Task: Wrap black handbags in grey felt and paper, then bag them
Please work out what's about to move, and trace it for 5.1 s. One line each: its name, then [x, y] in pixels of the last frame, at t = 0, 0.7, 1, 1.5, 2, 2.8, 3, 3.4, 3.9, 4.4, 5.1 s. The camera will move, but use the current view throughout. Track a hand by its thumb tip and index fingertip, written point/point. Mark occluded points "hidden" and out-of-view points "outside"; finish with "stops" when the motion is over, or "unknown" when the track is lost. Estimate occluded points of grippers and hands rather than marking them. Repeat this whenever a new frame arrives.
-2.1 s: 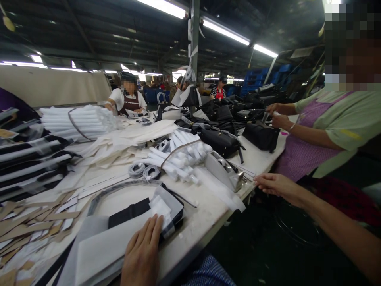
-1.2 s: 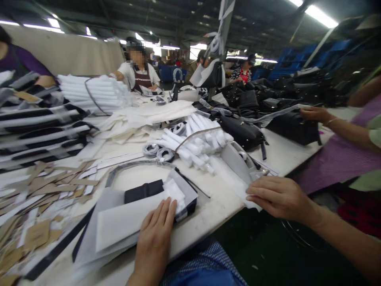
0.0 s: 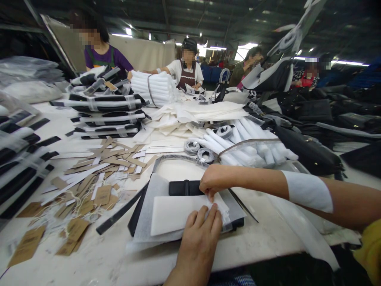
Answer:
black handbag wrapped in white sheets: [185, 211] [185, 209] [186, 210] [186, 211] [186, 210] [188, 208] [188, 208] [190, 207] [181, 194] stops
translucent white paper strip: hidden hidden hidden hidden hidden hidden hidden hidden hidden [274, 198] [263, 250]
left hand: [218, 224]/[220, 213] [218, 227]/[221, 212] [219, 230]/[221, 213] [215, 226]/[220, 212] [208, 226]/[220, 212] [158, 233]/[174, 217] [157, 232]/[173, 216] [160, 232]/[175, 215] [161, 224]/[166, 205] stops
right hand: [209, 197]/[210, 194] [207, 194]/[204, 181] [203, 183]/[202, 178] [208, 198]/[198, 183] [204, 181]/[199, 178] [218, 229]/[208, 212] [220, 248]/[208, 235] [215, 265]/[202, 236] [206, 272]/[197, 243] [286, 202]/[278, 198] [263, 242]/[256, 242]

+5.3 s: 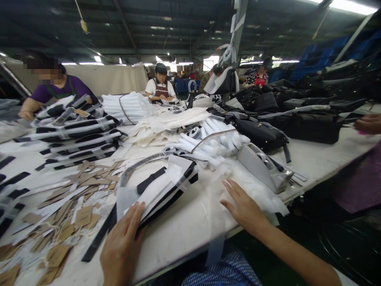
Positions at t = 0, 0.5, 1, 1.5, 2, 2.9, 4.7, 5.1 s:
black handbag wrapped in white sheets: [158, 191] [156, 190] [155, 188] [148, 183] [148, 180] [178, 193] [181, 199] [183, 199]
translucent white paper strip: [218, 216] [205, 217] [202, 220] [205, 220] [193, 227] hidden [163, 232] [170, 239]
left hand: [142, 223]/[141, 205] [139, 223]/[138, 205] [137, 222]/[135, 205] [131, 222]/[118, 208] [134, 218]/[120, 204] [167, 222]/[172, 204] [174, 231]/[178, 223] [169, 241]/[169, 226]
right hand: [222, 201]/[222, 186] [202, 213]/[199, 211] [189, 203]/[186, 193] [177, 188]/[177, 180] [170, 209]/[166, 192] [173, 228]/[168, 231] [167, 232]/[154, 245] [172, 234]/[161, 243]

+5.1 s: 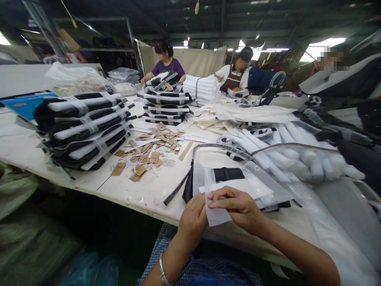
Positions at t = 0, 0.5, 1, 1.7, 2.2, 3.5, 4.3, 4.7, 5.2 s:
black handbag wrapped in white sheets: [237, 188] [235, 188] [227, 189] [232, 191] stops
translucent white paper strip: [216, 210] [217, 224] [211, 221] [213, 226] [214, 226] [217, 248] [217, 249] [219, 257] [221, 240]
left hand: [211, 210]/[215, 200] [210, 214]/[217, 201] [206, 214]/[218, 203] [197, 209]/[217, 200] [196, 210]/[219, 201] [213, 224]/[216, 198] [204, 210]/[217, 201] [205, 210]/[218, 202] [208, 212]/[217, 201]
right hand: [218, 208]/[210, 207] [222, 224]/[211, 220] [207, 176]/[205, 173] [230, 245]/[223, 232] [220, 243]/[211, 241] [219, 208]/[213, 200] [219, 243]/[207, 234] [219, 253]/[210, 247] [224, 229]/[211, 225]

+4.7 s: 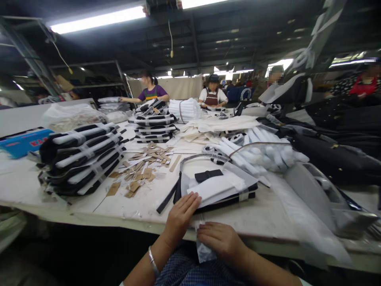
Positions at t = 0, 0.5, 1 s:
translucent white paper strip: [203, 241] [199, 221] [193, 196]
right hand: [205, 240]/[198, 238] [204, 216]/[195, 216] [196, 191]/[195, 194]

